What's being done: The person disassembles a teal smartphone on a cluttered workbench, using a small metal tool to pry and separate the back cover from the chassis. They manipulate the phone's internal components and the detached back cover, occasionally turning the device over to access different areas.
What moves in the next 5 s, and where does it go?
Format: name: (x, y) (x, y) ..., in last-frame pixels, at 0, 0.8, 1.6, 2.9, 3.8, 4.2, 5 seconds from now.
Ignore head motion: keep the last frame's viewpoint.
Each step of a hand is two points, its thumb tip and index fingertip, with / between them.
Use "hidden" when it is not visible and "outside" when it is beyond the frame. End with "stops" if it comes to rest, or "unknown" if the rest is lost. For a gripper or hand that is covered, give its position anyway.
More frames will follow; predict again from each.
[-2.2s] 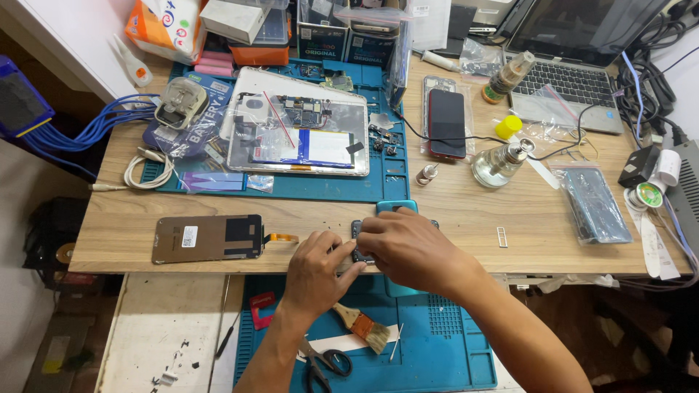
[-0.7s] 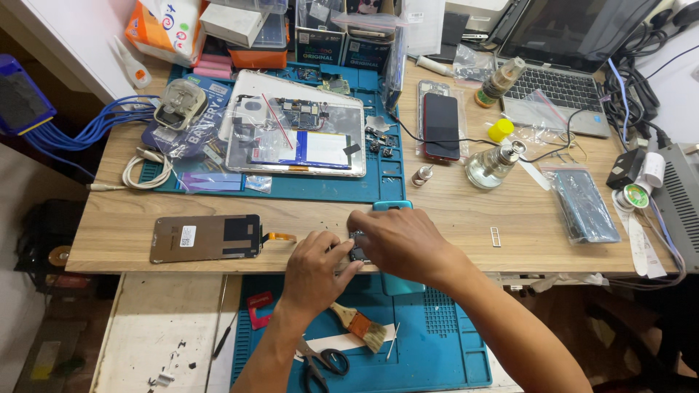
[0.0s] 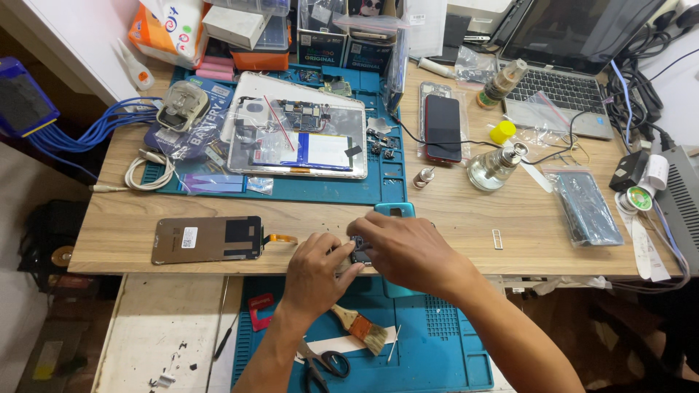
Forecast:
left hand: (361, 263)/(353, 248) (360, 264)/(353, 247) (359, 258)/(353, 247) (349, 262)/(354, 251) (347, 262)/(348, 264) (348, 260)/(350, 260) (349, 260)/(354, 252)
right hand: (371, 250)/(353, 230) (368, 247)/(365, 230) (379, 249)/(373, 241) (365, 253)/(368, 261) (358, 260)/(348, 250) (368, 256)/(349, 248) (372, 249)/(366, 241)

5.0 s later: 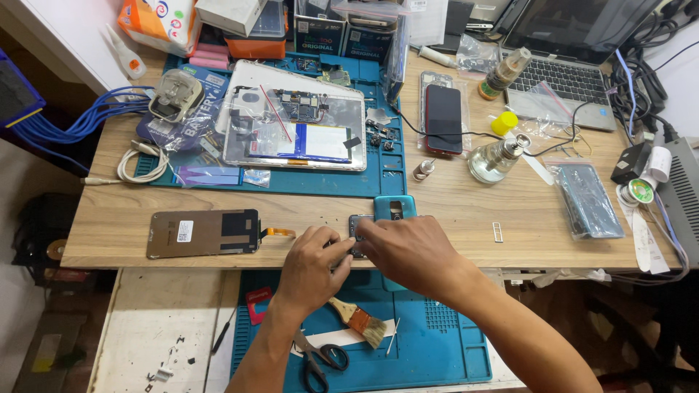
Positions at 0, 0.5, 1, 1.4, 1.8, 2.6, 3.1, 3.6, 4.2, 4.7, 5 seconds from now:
right hand: (372, 243)/(365, 235) (372, 254)/(358, 242) (381, 253)/(381, 252) (386, 252)/(386, 256) (380, 247)/(384, 256) (369, 256)/(363, 240) (373, 247)/(369, 237) (377, 248)/(370, 240) (373, 262)/(366, 237) (382, 251)/(375, 240) (386, 252)/(385, 246)

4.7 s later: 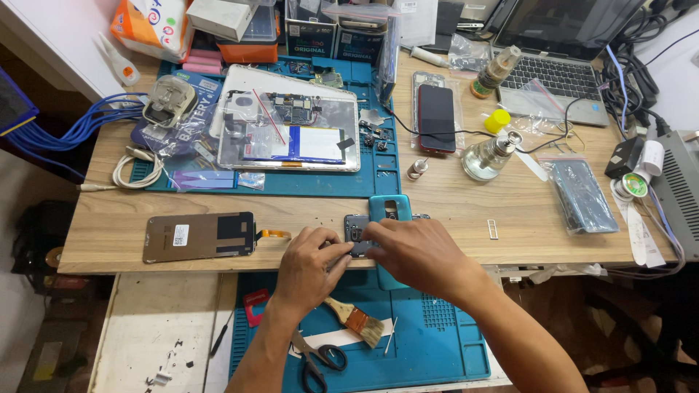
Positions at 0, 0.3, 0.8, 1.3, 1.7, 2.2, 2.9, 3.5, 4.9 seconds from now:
small dark-handled screwdriver: hidden (376, 247) (393, 252) hidden hidden hidden hidden (389, 248) (414, 244)
left hand: (347, 254)/(352, 248) (350, 258)/(353, 242) (335, 237)/(327, 242) (338, 238)/(326, 228) (341, 241)/(333, 229) (355, 254)/(357, 247) (353, 254)/(356, 248) (352, 254)/(356, 248) (339, 237)/(334, 236)
right hand: (376, 250)/(369, 240) (380, 250)/(379, 245) (394, 252)/(399, 253) (395, 250)/(398, 251) (395, 250)/(397, 251) (395, 249)/(397, 251) (394, 251)/(396, 252) (385, 254)/(384, 239) (404, 243)/(404, 241)

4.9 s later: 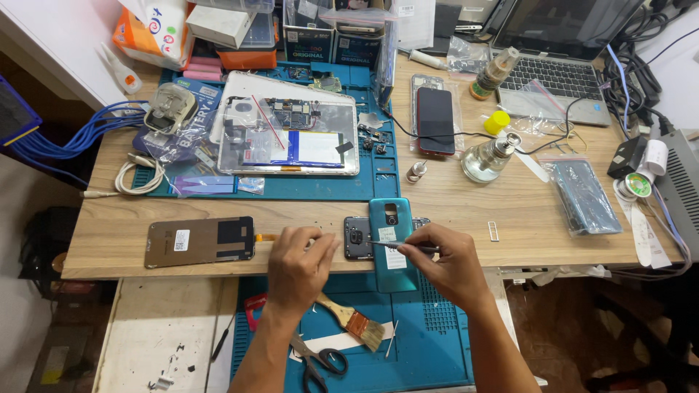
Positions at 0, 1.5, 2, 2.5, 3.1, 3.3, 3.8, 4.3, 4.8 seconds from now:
small dark-handled screwdriver: (411, 247) (390, 247) (427, 230) (404, 270) (395, 271) stops
left hand: (337, 241)/(332, 240) (323, 235)/(313, 217) (359, 267)/(350, 230) (358, 264)/(353, 223) (360, 261)/(357, 228) (364, 261)/(364, 238) (365, 260)/(372, 239) (357, 254)/(374, 236) (355, 248)/(356, 236)
right hand: (401, 246)/(402, 244) (380, 248)/(380, 247) (423, 236)/(431, 215) (367, 276)/(412, 271) (378, 267)/(408, 257) (377, 266)/(408, 256) (378, 266)/(411, 252) stops

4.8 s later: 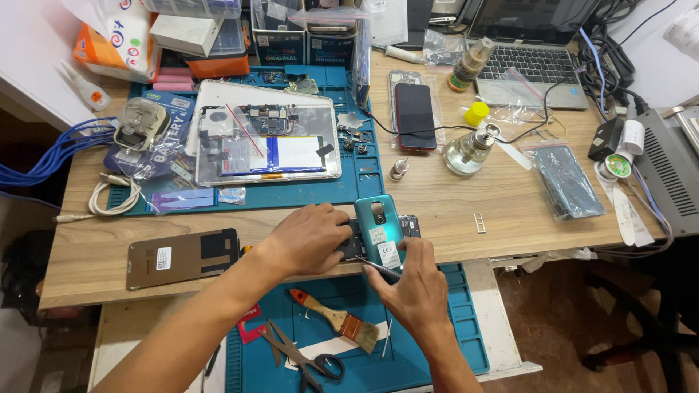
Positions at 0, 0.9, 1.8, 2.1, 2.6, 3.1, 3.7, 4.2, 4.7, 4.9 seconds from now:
left hand: (342, 253)/(342, 240) (352, 257)/(348, 236) (348, 273)/(355, 199) (348, 272)/(358, 193) (350, 273)/(354, 188) (349, 270)/(360, 184) (349, 272)/(362, 184) (347, 269)/(364, 186) (347, 269)/(364, 194) (349, 270)/(363, 194)

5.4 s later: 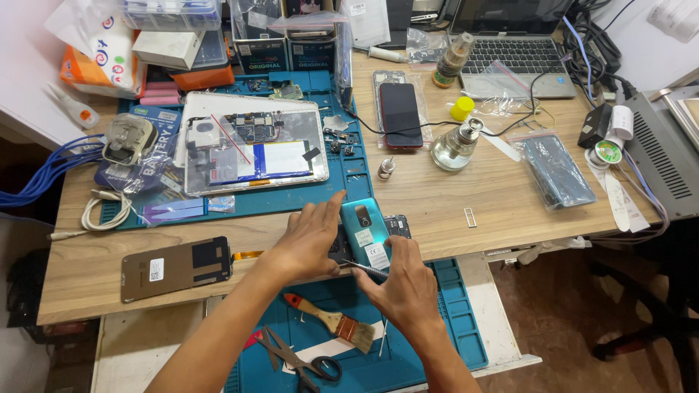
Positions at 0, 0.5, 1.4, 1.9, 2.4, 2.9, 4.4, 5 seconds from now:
small dark-handled screwdriver: (374, 271) (374, 271) (374, 272) (374, 272) (374, 272) (373, 273) (381, 273) (392, 256)
left hand: (338, 271)/(346, 194) (342, 266)/(344, 186) (327, 236)/(345, 214) (319, 236)/(337, 222) (328, 232)/(335, 222) (326, 236)/(340, 226) (345, 276)/(333, 228) (340, 272)/(326, 220)
right hand: (357, 270)/(388, 244) (358, 271)/(388, 243) (356, 272)/(387, 245) (356, 272)/(387, 245) (356, 273)/(387, 246) (356, 272)/(386, 246) (362, 275)/(388, 241) (385, 263)/(387, 216)

